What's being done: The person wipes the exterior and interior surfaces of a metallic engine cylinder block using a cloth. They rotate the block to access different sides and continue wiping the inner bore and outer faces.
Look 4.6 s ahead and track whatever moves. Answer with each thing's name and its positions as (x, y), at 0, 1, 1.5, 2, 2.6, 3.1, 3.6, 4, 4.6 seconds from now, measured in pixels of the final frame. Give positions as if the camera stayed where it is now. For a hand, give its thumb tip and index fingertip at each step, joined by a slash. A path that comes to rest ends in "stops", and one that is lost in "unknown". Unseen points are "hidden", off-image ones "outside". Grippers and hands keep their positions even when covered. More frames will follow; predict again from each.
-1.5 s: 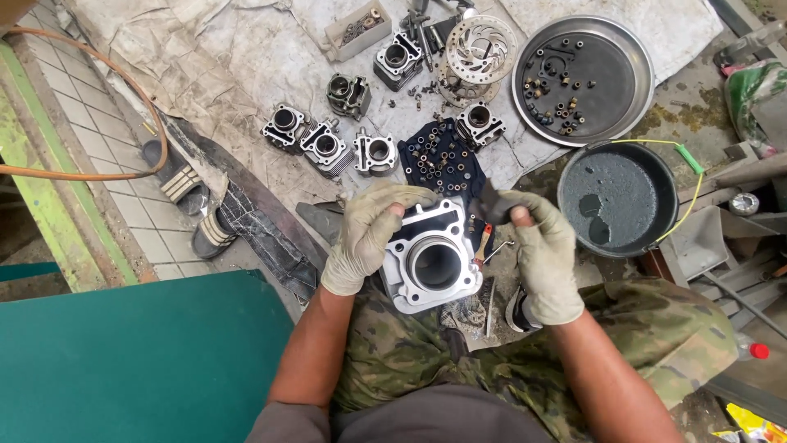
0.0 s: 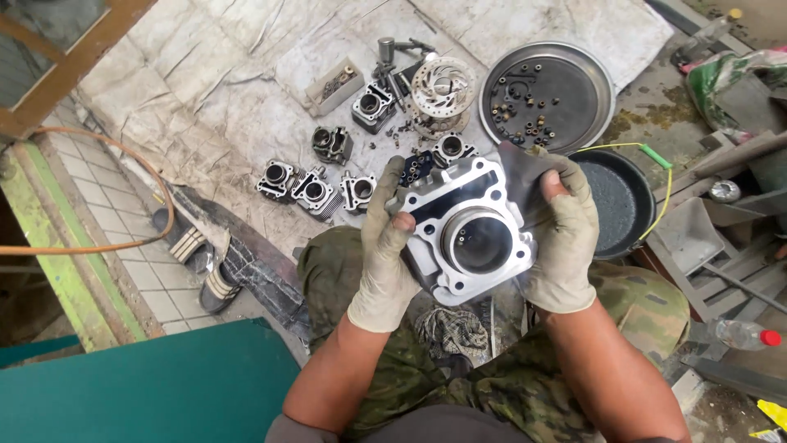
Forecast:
silver engine cylinder block: (465, 231) (494, 229) (475, 208) (470, 218) (475, 216) (478, 218) (482, 220) (480, 218) (475, 218)
small gray-brown abrasive cloth: (523, 172) (552, 188) (522, 179) hidden hidden hidden hidden hidden hidden
left hand: (429, 221)/(414, 159) (441, 195)/(464, 182) (432, 177)/(441, 185) (443, 192)/(446, 202) (453, 190)/(451, 208) (452, 185)/(448, 202) (460, 187)/(456, 201) (454, 187)/(451, 202) (459, 189)/(457, 199)
right hand: (550, 173)/(550, 162) (567, 187)/(562, 181) (535, 200)/(526, 192) (512, 231)/(496, 216) (512, 249)/(486, 230) (532, 219)/(517, 206) (528, 227)/(511, 212) (529, 225)/(512, 214) (514, 244)/(492, 230)

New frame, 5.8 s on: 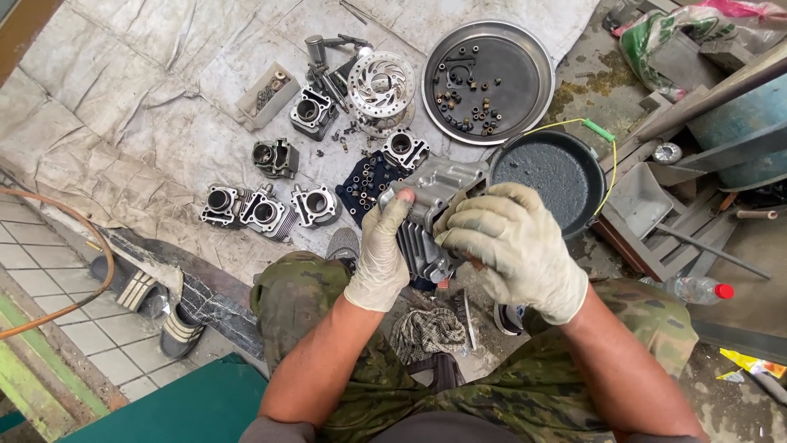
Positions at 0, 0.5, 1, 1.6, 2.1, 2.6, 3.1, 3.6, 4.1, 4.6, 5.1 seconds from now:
silver engine cylinder block: (430, 218) (424, 201) (397, 181) (400, 181) (417, 183) (405, 171) (413, 191) (393, 176) (379, 170) (394, 172) (391, 174)
small gray-brown abrasive cloth: (451, 210) (455, 250) (460, 190) (428, 210) (449, 197) (483, 176) (519, 154) (452, 190) (468, 174) (452, 204) (456, 197)
left hand: (413, 187)/(411, 200) (361, 180)/(393, 164) (326, 164)/(357, 145) (329, 169)/(361, 147) (350, 172)/(376, 158) (349, 164)/(370, 156) (322, 162)/(373, 154) (313, 169)/(357, 140) (301, 176)/(339, 142) (323, 176)/(356, 143) (320, 176)/(354, 143)
right hand: (463, 251)/(443, 242) (482, 301)/(444, 284) (450, 227)/(433, 220) (442, 229)/(407, 228) (448, 247)/(424, 233) (412, 269)/(404, 259) (533, 171)/(530, 156) (448, 215)/(440, 200) (479, 196)/(453, 184) (454, 218)/(430, 207) (443, 231)/(425, 213)

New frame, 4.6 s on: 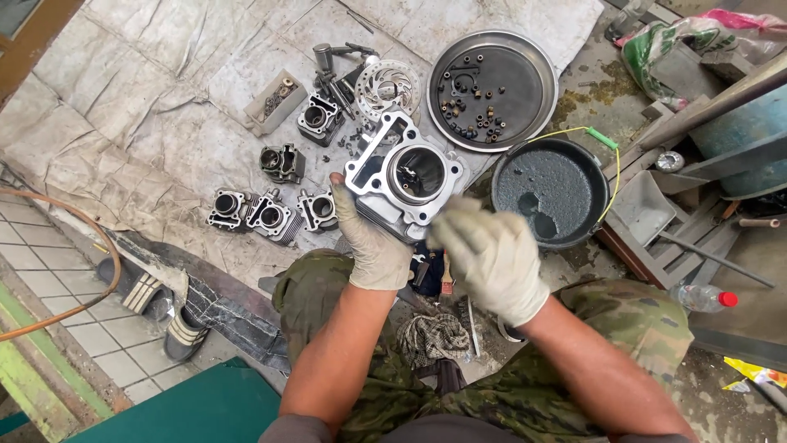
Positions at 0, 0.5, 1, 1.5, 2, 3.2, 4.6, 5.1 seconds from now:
silver engine cylinder block: (403, 176) (400, 178) (404, 178) (398, 173) (404, 174) (409, 176) (438, 186) (442, 201)
small gray-brown abrasive cloth: (461, 207) (464, 201) (491, 170) (468, 187) (453, 213) hidden hidden (536, 165)
left hand: (335, 179)/(366, 147) (332, 178)/(364, 147) (329, 179)/(362, 147) (328, 176)/(361, 142) (337, 177)/(364, 147) (343, 169)/(366, 150) (376, 175)/(399, 163) (371, 173)/(404, 157)
right hand: (462, 221)/(440, 209) (451, 234)/(434, 216) (477, 196)/(472, 193) (459, 208)/(441, 202) (445, 236)/(428, 227) (440, 246)/(420, 234) (445, 235)/(422, 214) (538, 164)/(544, 148)

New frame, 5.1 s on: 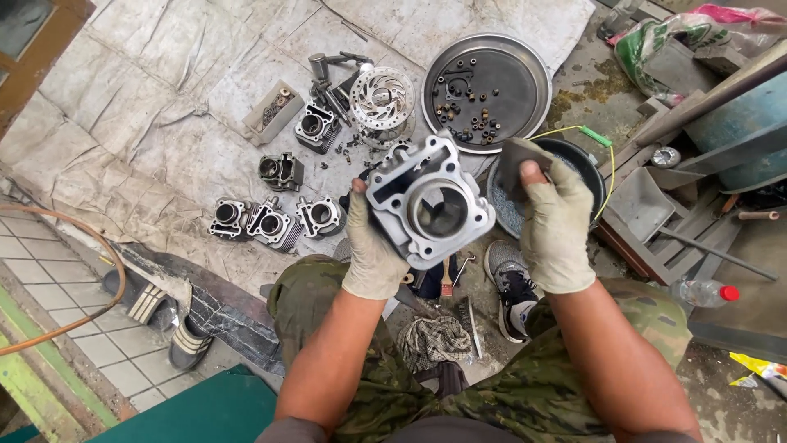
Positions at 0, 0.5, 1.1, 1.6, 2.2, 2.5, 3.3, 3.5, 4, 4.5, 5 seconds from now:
silver engine cylinder block: (429, 202) (464, 219) (453, 219) (454, 210) (315, 276) (314, 287) (308, 292) (311, 293) (326, 290) stops
small gray-brown abrasive cloth: (520, 164) (517, 165) (500, 178) (504, 165) (387, 243) (361, 280) (348, 285) hidden hidden hidden hidden
left hand: (358, 177)/(391, 161) (403, 199)/(427, 181) (387, 185)/(425, 179) (452, 225)/(400, 166) (296, 275)/(279, 232) (318, 294)/(281, 235) (294, 283)/(301, 240) (328, 258)/(310, 238) (340, 261)/(330, 233) stops
right hand: (522, 163)/(528, 147) (522, 165)/(527, 157) (499, 166)/(509, 158) (499, 157)/(505, 148) (396, 253)/(379, 240) (379, 278)/(351, 270) (367, 289)/(337, 277) (360, 304)/(338, 294) (373, 300)/(351, 289) stops

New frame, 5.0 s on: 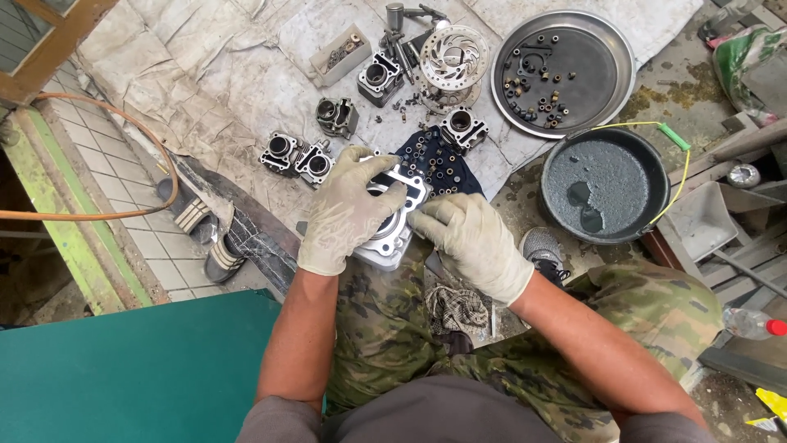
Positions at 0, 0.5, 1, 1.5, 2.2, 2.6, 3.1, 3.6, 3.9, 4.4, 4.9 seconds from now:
silver engine cylinder block: (385, 215) (387, 215) (386, 215) (387, 214) (389, 215) (393, 217) (393, 217) (401, 220) stops
left hand: (400, 190)/(396, 166) (404, 188)/(399, 165) (404, 188)/(399, 165) (402, 185)/(398, 161) (403, 187)/(398, 163) (409, 198)/(408, 169) (410, 197)/(410, 170) (423, 202)/(422, 172) stops
right hand: (415, 242)/(404, 216) (423, 238)/(413, 214) (440, 212)/(423, 203) (457, 198)/(432, 189) (459, 197)/(430, 181) (453, 184)/(436, 176) (461, 207)/(442, 188) (464, 211)/(447, 179) (467, 218)/(450, 182) (470, 222)/(452, 188) (462, 212)/(448, 177)

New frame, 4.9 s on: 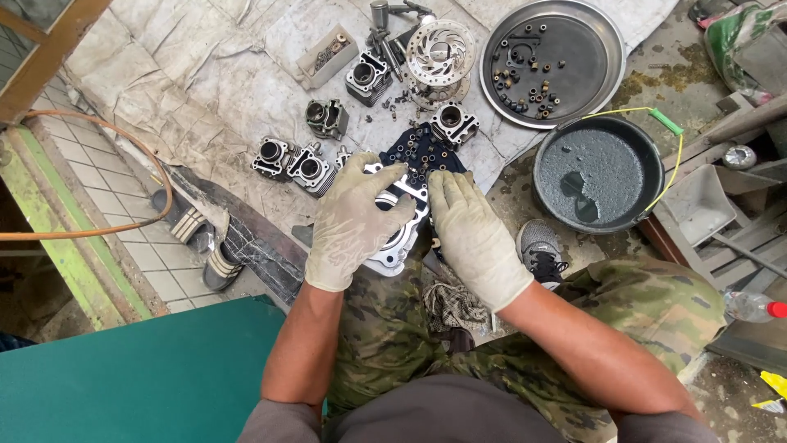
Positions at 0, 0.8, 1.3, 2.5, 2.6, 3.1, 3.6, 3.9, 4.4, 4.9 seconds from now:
silver engine cylinder block: (386, 221) (385, 223) (388, 224) (389, 226) (387, 225) (388, 229) (375, 231) (365, 228) (357, 240) (360, 242)
small gray-brown abrasive cloth: hidden hidden hidden hidden hidden hidden hidden (420, 202) (401, 241) (397, 230)
left hand: (408, 201)/(407, 172) (408, 205)/(407, 173) (412, 209)/(411, 178) (411, 209)/(411, 178) (409, 210)/(411, 177) (409, 215)/(413, 182) (398, 230)/(377, 139) (383, 227)/(337, 183) (390, 258)/(376, 190) (372, 209)/(391, 196)
right hand: (448, 211)/(432, 176) (455, 233)/(434, 198) (449, 213)/(432, 182) (444, 219)/(433, 184) (445, 231)/(437, 193) (454, 223)/(433, 188) (451, 225)/(421, 195) (452, 224)/(415, 191) (433, 245)/(398, 233) (412, 273)/(380, 260)

